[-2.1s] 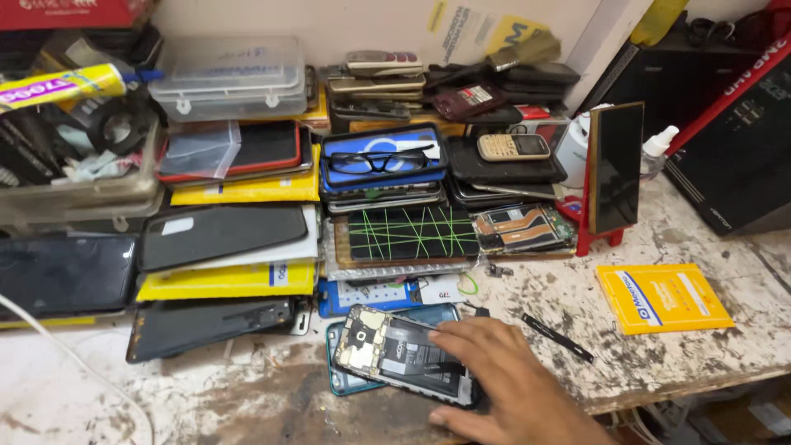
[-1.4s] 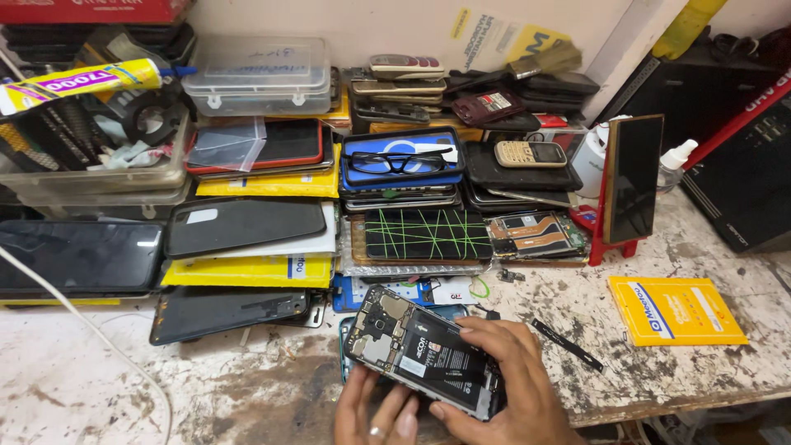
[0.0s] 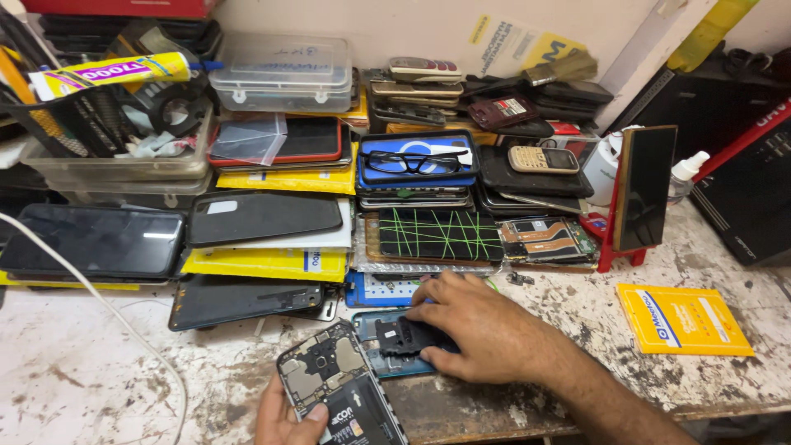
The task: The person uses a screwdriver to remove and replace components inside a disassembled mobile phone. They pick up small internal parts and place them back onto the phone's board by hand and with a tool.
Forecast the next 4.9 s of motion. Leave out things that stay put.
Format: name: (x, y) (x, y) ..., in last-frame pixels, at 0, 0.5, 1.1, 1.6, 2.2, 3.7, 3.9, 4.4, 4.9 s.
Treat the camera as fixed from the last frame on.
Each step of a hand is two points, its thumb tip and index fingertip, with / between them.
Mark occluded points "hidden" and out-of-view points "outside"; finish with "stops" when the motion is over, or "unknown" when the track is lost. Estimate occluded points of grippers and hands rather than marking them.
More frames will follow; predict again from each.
opened phone body with battery: (342, 398) (357, 401) (436, 400) (436, 405) (437, 404) (428, 410) (425, 407) (432, 394) (432, 396)
black motherboard cover: (408, 336) (455, 294) (458, 347) (431, 361) (423, 358) (425, 368) (419, 363) (422, 347) (425, 350)
left hand: (318, 408)/(295, 360) (337, 408)/(317, 356) (421, 396)/(417, 329) (423, 399)/(418, 330) (408, 368)/(418, 332) (410, 357)/(418, 360) (403, 352)/(415, 353) (409, 348)/(410, 321) (411, 351)/(423, 331)
right hand: (429, 355)/(411, 314) (474, 299)/(460, 287) (485, 348)/(463, 315) (450, 360)/(433, 333) (443, 354)/(431, 332) (455, 358)/(449, 352) (455, 358)/(444, 344) (451, 359)/(444, 338) (451, 375)/(434, 330)

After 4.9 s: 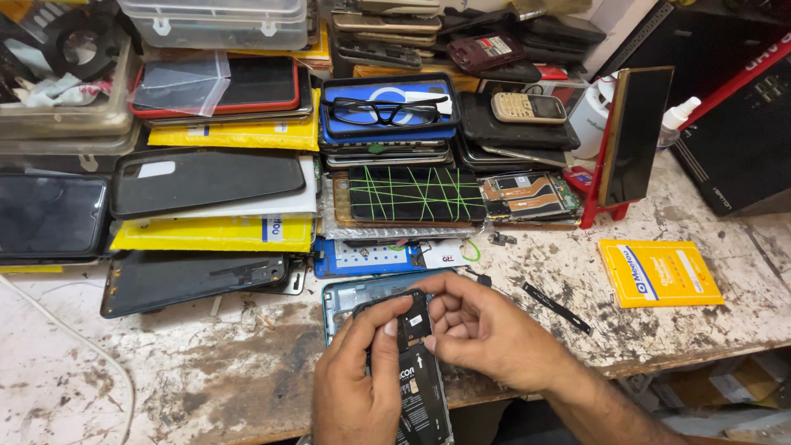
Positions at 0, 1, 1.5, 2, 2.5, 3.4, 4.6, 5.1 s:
opened phone body with battery: (412, 371) (416, 373) (413, 375) (409, 381) (326, 376) (352, 383) (348, 390) (362, 386)
black motherboard cover: (403, 321) (407, 321) (405, 322) (402, 331) (296, 331) (334, 326) (332, 333) (346, 336)
small metal bracket: hidden hidden hidden hidden (429, 297) (412, 303) (412, 320) (415, 327)
left hand: (388, 325)/(401, 302) (397, 324)/(409, 301) (388, 323)/(403, 296) (381, 333)/(395, 308) (286, 353)/(283, 311) (314, 343)/(326, 301) (330, 374)/(330, 295) (358, 370)/(342, 302)
right hand: (432, 346)/(413, 298) (431, 343)/(417, 298) (428, 344)/(412, 297) (429, 359)/(406, 301) (451, 308)/(446, 298) (414, 307)/(418, 295) (430, 323)/(422, 309) (428, 332)/(418, 322)

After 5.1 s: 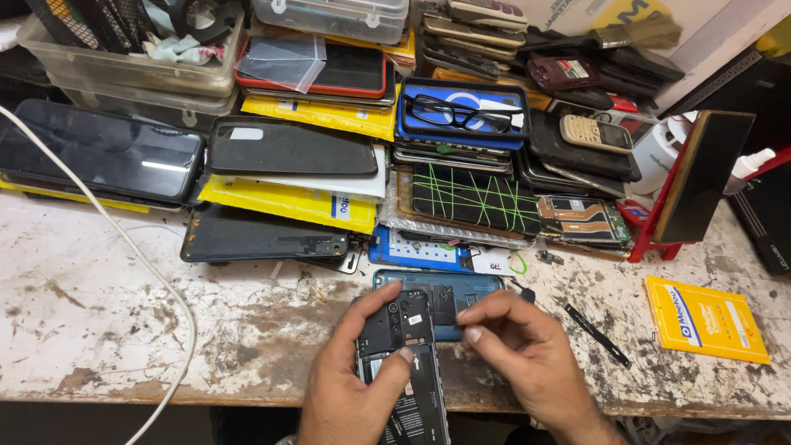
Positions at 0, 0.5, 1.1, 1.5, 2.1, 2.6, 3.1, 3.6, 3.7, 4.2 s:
opened phone body with battery: (405, 371) (422, 373) (422, 376) (423, 378) (428, 377) (430, 376) (432, 372) (420, 369) stops
black motherboard cover: (395, 320) (410, 324) (410, 323) (411, 327) (410, 320) stops
small metal bracket: (459, 325) (436, 339) (431, 339) (436, 341) (459, 325) (436, 334) (439, 339) (482, 330) (478, 336) (462, 341)
left hand: (403, 354)/(396, 287) (412, 350)/(405, 295) (410, 346)/(403, 287) (419, 347)/(405, 286) (417, 339)/(401, 276) (419, 338)/(402, 272) (419, 340)/(404, 275) (416, 330)/(405, 277) (418, 334)/(408, 279) (433, 347)/(433, 319)
right hand: (472, 332)/(463, 320) (440, 344)/(441, 327) (439, 341)/(442, 322) (441, 346)/(444, 328) (466, 352)/(458, 332) (462, 365)/(438, 336) (469, 369)/(451, 344) (491, 338)/(490, 323) (488, 338)/(488, 326) (480, 350)/(477, 334)

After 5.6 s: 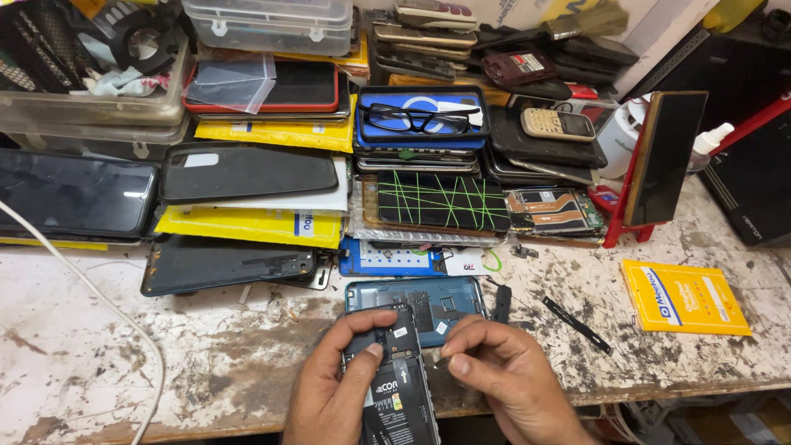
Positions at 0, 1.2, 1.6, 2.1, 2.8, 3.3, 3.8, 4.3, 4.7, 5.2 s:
opened phone body with battery: (395, 386) (377, 390) (366, 390) (382, 390) (391, 396) (391, 396) (394, 397) (393, 395) (391, 393) (374, 379)
black motherboard cover: (388, 335) (374, 333) (369, 331) (378, 332) (379, 338) (381, 343) (384, 345) (386, 347) (387, 349) (370, 351)
small metal bracket: (441, 357) (396, 352) (393, 351) (396, 352) (398, 355) (407, 359) (409, 362) hidden hidden hidden
left hand: (374, 349)/(392, 321) (354, 348)/(377, 313) (343, 341)/(372, 308) (360, 348)/(382, 311) (379, 355)/(391, 313) (394, 361)/(391, 316) (395, 366)/(391, 318) (397, 368)/(395, 325) (396, 373)/(391, 334) (382, 373)/(372, 336)
right hand: (453, 360)/(451, 355) (414, 365)/(415, 348) (412, 360)/(415, 347) (417, 365)/(417, 352) (417, 365)/(422, 352) (438, 346)/(433, 323) (422, 368)/(411, 311) (418, 371)/(408, 311) (411, 373)/(406, 316) (419, 380)/(419, 316)

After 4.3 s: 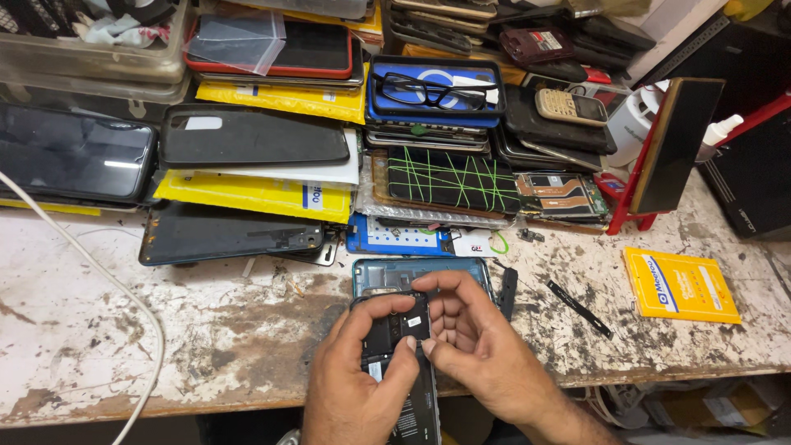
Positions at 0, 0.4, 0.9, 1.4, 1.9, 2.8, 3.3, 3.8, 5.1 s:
opened phone body with battery: (403, 373) (399, 371) (378, 357) (361, 351) (374, 321) hidden hidden (384, 326) (384, 355)
black motherboard cover: (395, 325) (395, 328) (375, 329) (347, 310) (371, 316) hidden hidden (384, 322) (374, 307)
left hand: (407, 346)/(405, 303) (405, 351)/(400, 312) (387, 351)/(377, 315) (360, 331)/(345, 292) (384, 324)/(371, 289) unknown
right hand: (427, 349)/(417, 290) (420, 352)/(416, 294) (429, 359)/(429, 295) (531, 335)/(528, 319) (519, 237)/(522, 224) outside outside outside (486, 303)/(516, 249)

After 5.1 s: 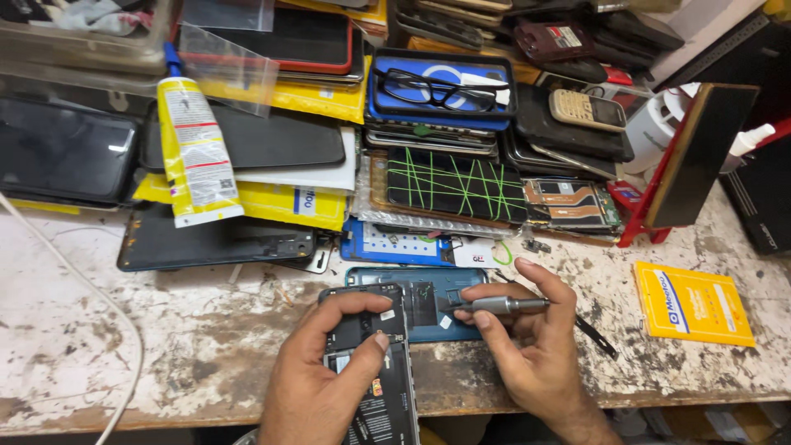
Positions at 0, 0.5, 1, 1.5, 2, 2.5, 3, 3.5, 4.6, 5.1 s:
silver precision screwdriver: (501, 305) (506, 301) (507, 305) (503, 300) (513, 315) (476, 337) (475, 338) (473, 340) (438, 347) (442, 351)
right hand: (486, 319)/(520, 264) (494, 314)/(525, 260) (493, 319)/(524, 264) (488, 314)/(516, 259) (501, 326)/(526, 286) (469, 351)/(498, 323) (468, 353)/(497, 326) (467, 356)/(492, 329) (444, 386)/(425, 335) (457, 379)/(453, 336)

